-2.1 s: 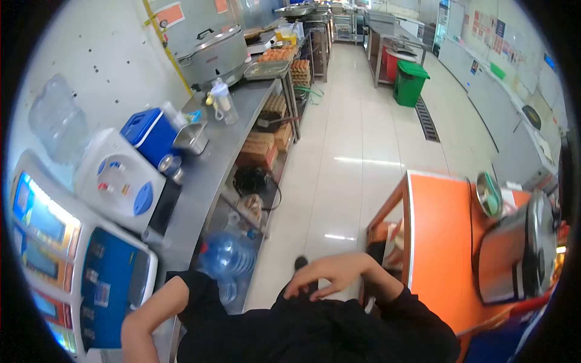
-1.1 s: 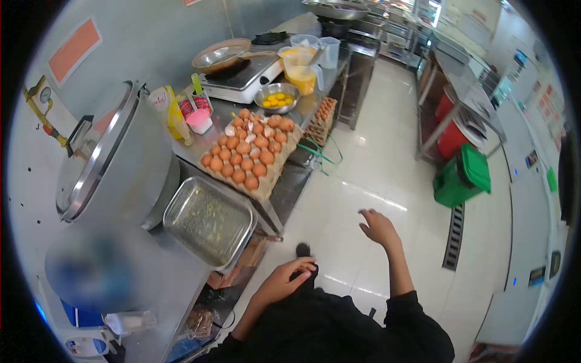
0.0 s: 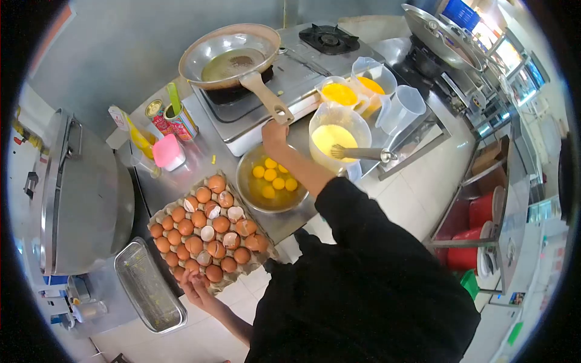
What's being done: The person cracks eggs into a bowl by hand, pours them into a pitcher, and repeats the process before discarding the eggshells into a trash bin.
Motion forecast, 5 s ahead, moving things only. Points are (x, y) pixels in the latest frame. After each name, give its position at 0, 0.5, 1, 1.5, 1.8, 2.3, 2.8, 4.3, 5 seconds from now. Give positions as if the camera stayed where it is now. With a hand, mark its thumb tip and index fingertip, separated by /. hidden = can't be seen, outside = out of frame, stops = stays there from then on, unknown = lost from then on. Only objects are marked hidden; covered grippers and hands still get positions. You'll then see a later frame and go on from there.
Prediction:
brown egg: (229, 264) (229, 264) (229, 264) (229, 264) (229, 264) (229, 264) (229, 264) (213, 278) (295, 237)
left hand: (192, 279)/(187, 271) (185, 307)/(181, 298) (186, 308)/(183, 300) (190, 302)/(187, 295) (190, 292)/(188, 285) (197, 280)/(191, 273) (214, 279)/(211, 275) (184, 289)/(176, 279) (172, 229)/(170, 214)
right hand: (269, 135)/(272, 131) (275, 134)/(278, 124) (275, 135)/(277, 124) (277, 165)/(273, 155) (328, 230)/(315, 221) (335, 229)/(314, 216) (331, 221)/(308, 220) (212, 287)/(197, 278) (280, 250)/(286, 230)

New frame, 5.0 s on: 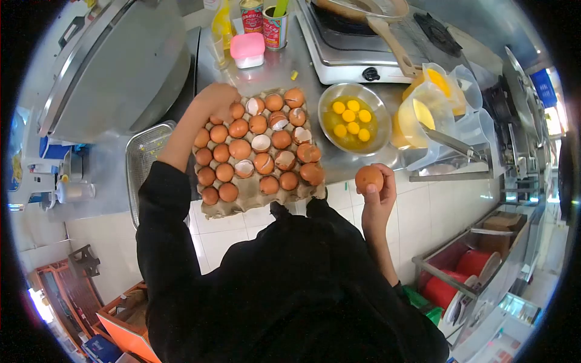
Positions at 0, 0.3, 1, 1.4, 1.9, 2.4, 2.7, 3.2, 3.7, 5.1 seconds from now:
brown egg: (369, 179) (379, 166) (384, 108) (378, 116) (366, 110) (366, 108) (368, 108) (333, 103) (235, 111) (235, 111)
brown egg: (236, 110) (237, 106) (355, 119) (346, 115) (352, 111) (353, 106) (354, 106) (301, 109) (179, 226) (364, 112)
brown egg: (228, 192) (228, 192) (228, 192) (228, 192) (228, 192) (228, 192) (228, 192) (228, 192) (226, 192) (391, 115)
left hand: (226, 120)/(231, 104) (235, 115)/(239, 97) (359, 104)/(367, 107) (354, 98)/(357, 103) (372, 116)/(364, 106) (371, 116)/(369, 99) (368, 115)/(369, 97) (323, 114)/(309, 93) (170, 232)/(168, 219) (368, 104)/(366, 102)
right hand: (366, 182)/(374, 166) (397, 162)/(379, 154) (392, 118)/(408, 97) (397, 108)/(384, 106) (375, 116)/(376, 103) (374, 115)/(376, 98) (375, 121)/(375, 99) (329, 118)/(332, 92) (226, 194)/(215, 174) (406, 117)/(407, 108)

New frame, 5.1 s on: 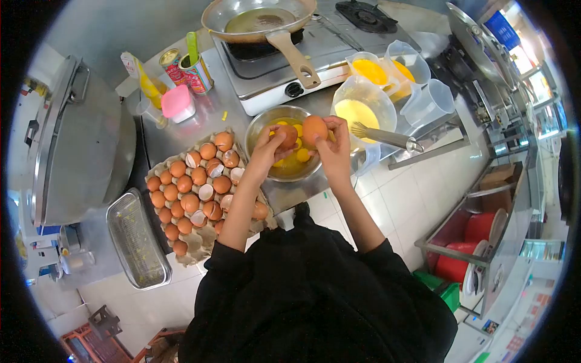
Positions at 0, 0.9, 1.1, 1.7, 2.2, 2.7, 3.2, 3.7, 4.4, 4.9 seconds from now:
brown egg: (285, 137) (286, 131) (292, 125) (273, 139) (192, 244) stops
brown egg: (314, 131) (309, 136) (311, 129) (297, 137) (248, 193) (264, 188) (275, 182) (291, 136) (299, 133) (295, 132)
brown egg: (185, 225) (185, 225) (185, 225) (185, 225) (185, 225) (185, 225) (173, 207) (284, 156) (277, 139) (276, 137)
left hand: (281, 131)/(283, 127) (288, 134)/(285, 126) (293, 134)/(290, 120) (285, 147)/(283, 122) (199, 247)/(177, 239) (179, 235)/(178, 225) (175, 218)/(166, 201) (274, 139)/(282, 131) (293, 138)/(289, 129) (291, 146)/(283, 128)
right hand: (320, 132)/(322, 121) (296, 137)/(292, 122) (296, 133)/(295, 118) (292, 146)/(287, 120) (232, 203)/(223, 174) (240, 190)/(232, 174) (273, 166)/(261, 165) (294, 146)/(305, 123) (304, 134)/(300, 126) (298, 145)/(295, 123)

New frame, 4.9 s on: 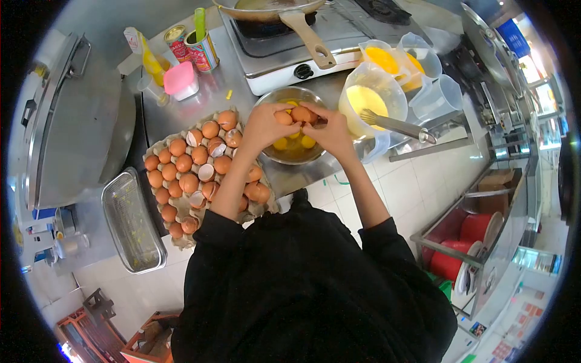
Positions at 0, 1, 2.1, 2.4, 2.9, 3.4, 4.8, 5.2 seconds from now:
steel mixing bowl: (291, 126) (291, 126) (341, 199) (408, 201) (490, 120) (487, 102) (492, 105) (468, 76)
brown egg: (303, 114) (202, 216) hidden hidden hidden hidden hidden hidden
brown egg: (283, 118) (147, 237) (147, 177) (152, 157) (153, 163) (155, 163) (143, 189) (141, 193)
left hand: (300, 127)/(292, 108) (137, 239)/(134, 222) (132, 174)/(139, 158) (127, 167)/(146, 138) (128, 176)/(145, 143) (129, 179)/(145, 144) (123, 210)/(130, 174) (124, 219)/(126, 185)
right hand: (306, 127)/(304, 105) (202, 225)/(192, 204) (364, 225)/(359, 221) (414, 232)/(409, 229) (491, 146)/(487, 144) (492, 125)/(492, 121) (493, 118)/(489, 114) (498, 134)/(492, 134)

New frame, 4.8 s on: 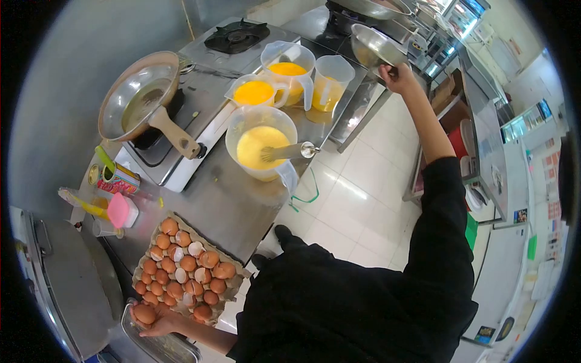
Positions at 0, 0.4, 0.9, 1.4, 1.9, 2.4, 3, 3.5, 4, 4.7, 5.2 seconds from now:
steel mixing bowl: (378, 50) (287, 77) (220, 219) (216, 215) stops
brown egg: (144, 313) (144, 318) (166, 352) (152, 303) (225, 253) (232, 268) (182, 347) outside (171, 353) (201, 222) (195, 222)
brown egg: (166, 299) (166, 299) (166, 299) (166, 299) (166, 299) (166, 299) (166, 299) (166, 299) (160, 305) (201, 213) (210, 204)
left hand: (139, 335)/(128, 308) (144, 341)/(130, 317) (166, 356)/(159, 350) (151, 295)/(138, 288) (223, 250)/(205, 238) (229, 245)/(210, 254) (190, 359)/(172, 348) outside outside/(165, 350) (193, 224)/(197, 214) (206, 217)/(201, 208)
right hand: (386, 62)/(381, 61) (358, 105)/(352, 111) (246, 231)/(245, 237) (283, 226)/(278, 230) (325, 99)/(329, 95) (339, 97)/(337, 95) (261, 264)/(250, 263) (171, 303)/(163, 298) (166, 309)/(153, 300) (199, 224)/(196, 202) (210, 212)/(204, 201)

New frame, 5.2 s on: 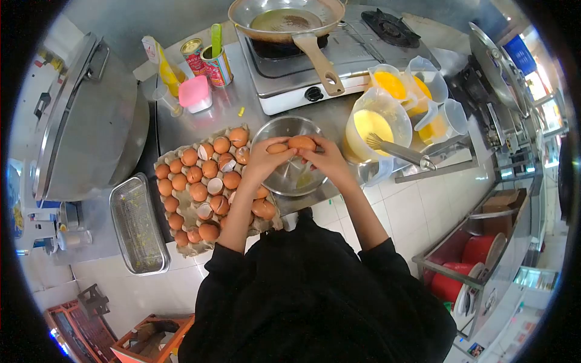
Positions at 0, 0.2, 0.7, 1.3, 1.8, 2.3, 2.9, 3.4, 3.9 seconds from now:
brown egg: (277, 148) (280, 148) (281, 153) (274, 153) (156, 256) (163, 255) (174, 224) stops
brown egg: (301, 143) (301, 144) (300, 148) (293, 152) (190, 216) stops
brown egg: (180, 181) (180, 181) (180, 181) (180, 181) (180, 181) (179, 182) (304, 168) (305, 176) (310, 178)
left hand: (294, 151)/(290, 141) (297, 154)/(290, 142) (295, 161)/(289, 144) (284, 164)/(281, 143) (157, 242)/(150, 238) (156, 263)/(153, 249) (166, 233)/(165, 214) stops
right hand: (302, 150)/(300, 137) (301, 154)/(300, 134) (301, 158)/(298, 139) (304, 164)/(288, 141) (186, 216)/(176, 200) (179, 188)/(173, 176) (289, 164)/(285, 165) (287, 177)/(285, 174) (293, 180)/(294, 183)

